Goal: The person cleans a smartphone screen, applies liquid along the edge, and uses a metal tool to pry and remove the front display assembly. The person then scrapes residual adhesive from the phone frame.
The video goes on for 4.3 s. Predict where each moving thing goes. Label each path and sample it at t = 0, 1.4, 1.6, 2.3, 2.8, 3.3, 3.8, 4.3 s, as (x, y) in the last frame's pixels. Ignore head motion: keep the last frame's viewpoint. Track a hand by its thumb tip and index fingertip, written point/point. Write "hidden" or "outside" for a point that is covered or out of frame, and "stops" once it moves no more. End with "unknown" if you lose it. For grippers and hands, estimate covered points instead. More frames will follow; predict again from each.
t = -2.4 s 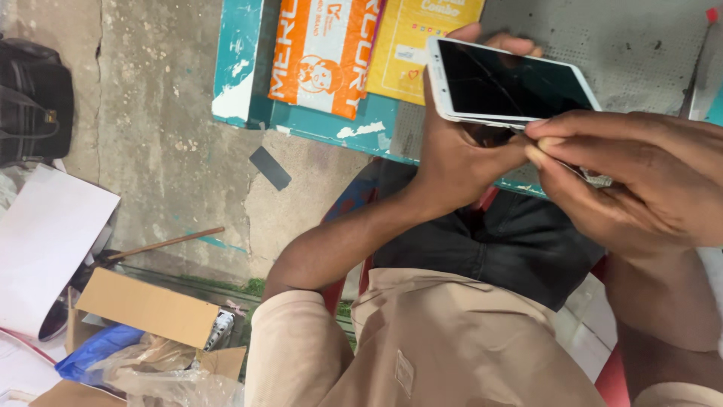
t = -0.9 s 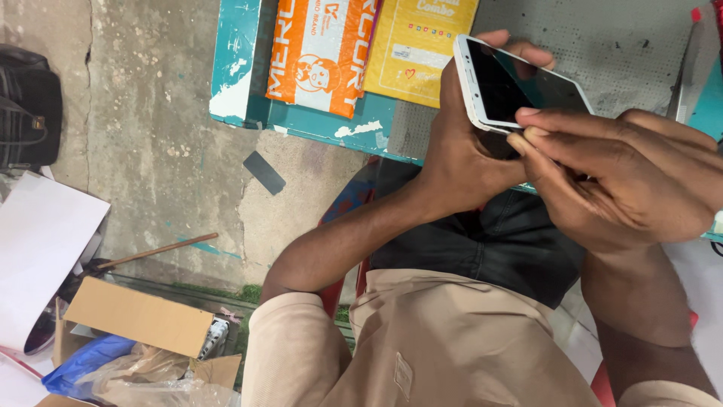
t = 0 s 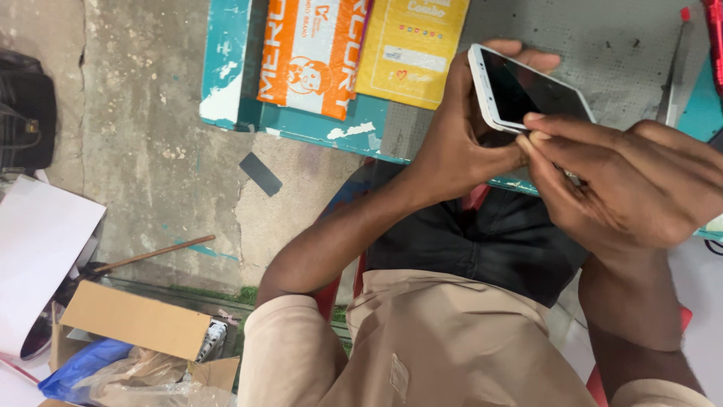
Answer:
white smartphone frame: (522, 102) (518, 113) (517, 114) (513, 116) (503, 121) (504, 122) (512, 125) (510, 120)
blue-backed phone display assembly: (534, 93) (528, 105) (528, 105) (529, 110) (516, 109) (513, 112) (521, 118) (519, 111)
small metal pry tool: (526, 133) hidden hidden hidden (528, 182) (536, 189) (517, 184) (514, 175)
left hand: (543, 150)/(507, 54) (535, 168)/(511, 73) (535, 165)/(509, 73) (547, 171)/(508, 77) (550, 161)/(491, 68) (541, 164)/(493, 76) (547, 178)/(497, 72) (549, 157)/(495, 60)
right hand: (533, 134)/(545, 141) (540, 139)/(563, 135) (543, 137)/(562, 134) (513, 148)/(526, 139) (526, 194)/(551, 191) (538, 207)/(555, 201) (511, 192)/(544, 192) (509, 179)/(533, 197)

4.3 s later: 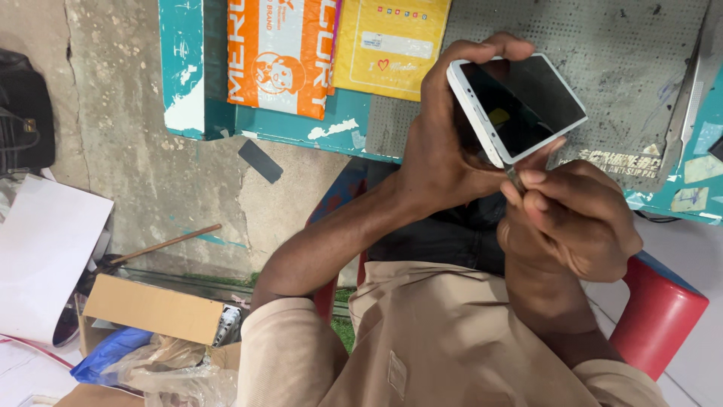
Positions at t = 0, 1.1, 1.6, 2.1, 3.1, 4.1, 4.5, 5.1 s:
white smartphone frame: (511, 116) (503, 117) (503, 115) (495, 115) (487, 106) (496, 104) (501, 106) (505, 95)
blue-backed phone display assembly: (521, 106) (513, 104) (514, 104) (508, 99) (495, 72) (502, 67) (507, 66) (546, 50)
small metal pry tool: (515, 179) (526, 189) (514, 171) (492, 163) hidden (673, 48) stops
left hand: (556, 157)/(492, 50) (549, 149)/(479, 53) (549, 155)/(478, 52) (540, 142)/(471, 52) (498, 98)/(449, 29) (514, 106)/(472, 27) (517, 110)/(474, 29) (517, 118)/(479, 46)
right hand: (509, 184)/(536, 203) (521, 189)/(553, 202) (502, 172)/(525, 197) (479, 166)/(490, 194) (678, 92)/(679, 64) (579, 104)/(592, 94) (584, 95)/(597, 93) (624, 77)/(630, 72)

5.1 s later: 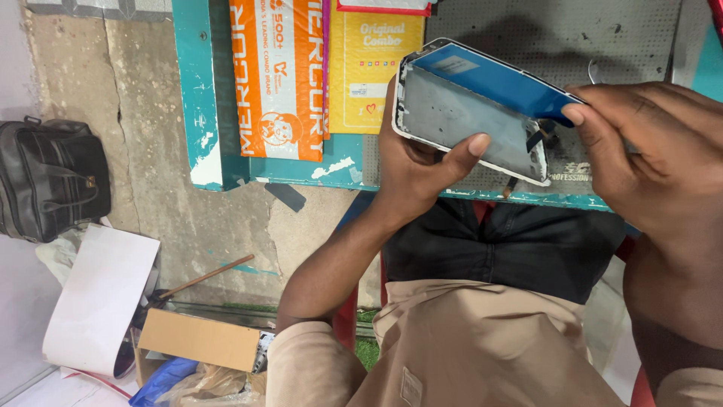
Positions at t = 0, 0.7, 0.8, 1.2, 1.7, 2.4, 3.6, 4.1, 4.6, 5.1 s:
white smartphone frame: (470, 122) (475, 138) (474, 136) (462, 124) (449, 112) (433, 103) (428, 100) (428, 99) (436, 102) (431, 98)
blue-backed phone display assembly: (497, 81) (532, 71) (536, 66) (517, 53) (503, 49) (499, 56) (502, 55) (511, 47) (534, 58) (536, 56)
left hand: (482, 143)/(443, 80) (473, 181)/(462, 114) (470, 181)/(463, 117) (446, 169)/(439, 100) (406, 140)/(417, 89) (419, 118)/(423, 96) (432, 102)/(445, 96) (432, 104)/(443, 94) (445, 103)/(464, 104) (437, 99)/(458, 102)
right hand: (572, 100)/(577, 95) (620, 113)/(624, 102) (624, 103)/(625, 93) (608, 59)/(604, 45) (591, 48)/(570, 30) (572, 63)/(556, 47) (526, 107)/(510, 110) (535, 94)/(538, 6) (543, 61)/(556, 38) (544, 57)/(555, 39)

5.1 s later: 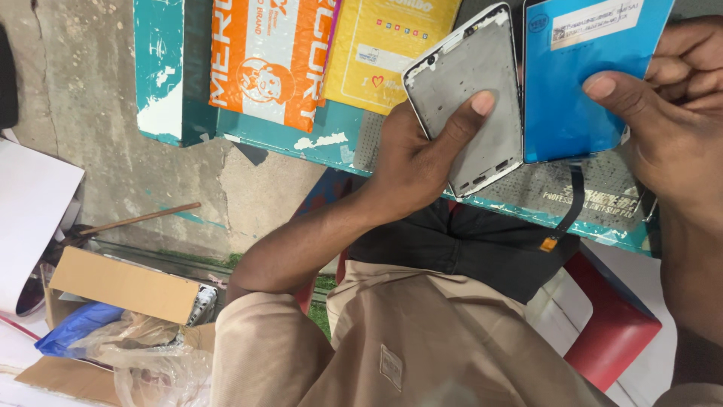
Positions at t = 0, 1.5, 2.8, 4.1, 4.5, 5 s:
white smartphone frame: (467, 99) (448, 95) (464, 103) stops
blue-backed phone display assembly: (587, 74) (640, 76) (647, 31) (636, 36) (641, 37) (647, 28)
left hand: (481, 108)/(493, 109) (455, 84)/(484, 57) (472, 89)/(475, 26) stops
right hand: (597, 78)/(615, 59) (681, 58)/(673, 62) (674, 35)/(708, 18) (676, 39)/(715, 71) (653, 50)/(702, 55) (639, 64)/(689, 50)

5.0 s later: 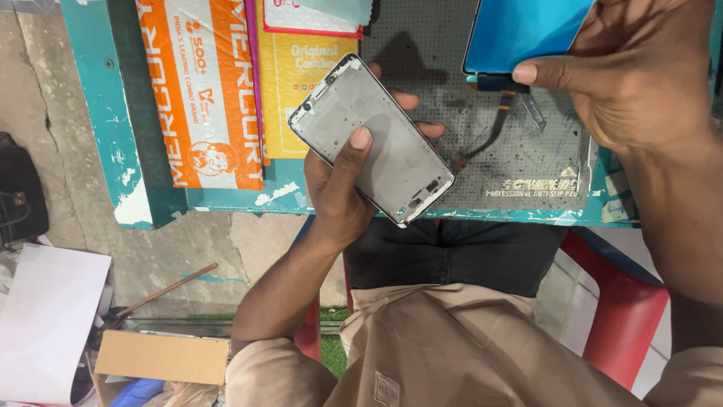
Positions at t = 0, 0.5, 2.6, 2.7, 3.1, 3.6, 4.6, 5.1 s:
white smartphone frame: (372, 139) (372, 142) (389, 152) (393, 151) (405, 152) (399, 146) (393, 143) (393, 142)
left hand: (364, 133)/(369, 71) (361, 134)/(370, 72) (326, 114)/(402, 108) (332, 109)/(406, 105) (340, 111)/(413, 105) (323, 122)/(398, 101) (313, 131)/(395, 97) (321, 133)/(393, 96)
right hand: (531, 62)/(564, 43) (533, 56)/(563, 13) unknown

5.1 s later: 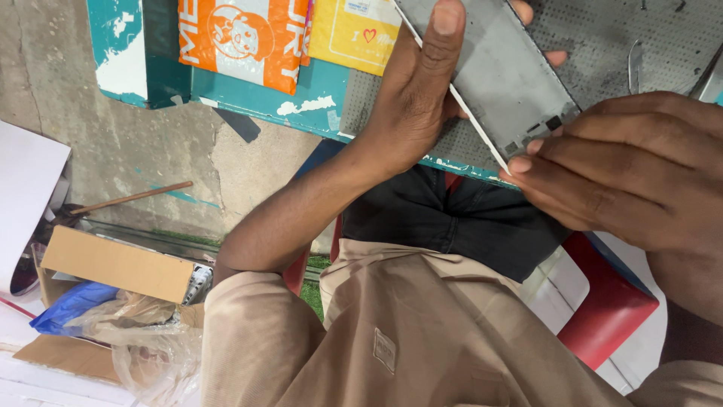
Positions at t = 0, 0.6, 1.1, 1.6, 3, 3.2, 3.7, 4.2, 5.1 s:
white smartphone frame: (493, 68) (483, 60) (484, 27) (465, 48) (474, 69) (471, 70) (477, 68) stops
long metal tweezers: hidden hidden hidden (662, 96) (692, 54) (669, 65) (677, 61) (669, 73) (669, 69)
left hand: (436, 19)/(510, 8) (416, 15)/(501, 3) (477, 109)/(461, 21) (506, 143)/outside (492, 138)/(424, 13) (493, 136)/(423, 12) (496, 132)/(431, 15) (494, 136)/(431, 17) (498, 135)/(432, 29)
right hand: (520, 168)/(519, 156) (532, 164)/(520, 153) (579, 136)/(613, 94) (675, 86)/(711, 74) (694, 59)/(664, 50) (698, 67)/(668, 67) outside/(672, 70) outside/(660, 93) outside/(666, 80)

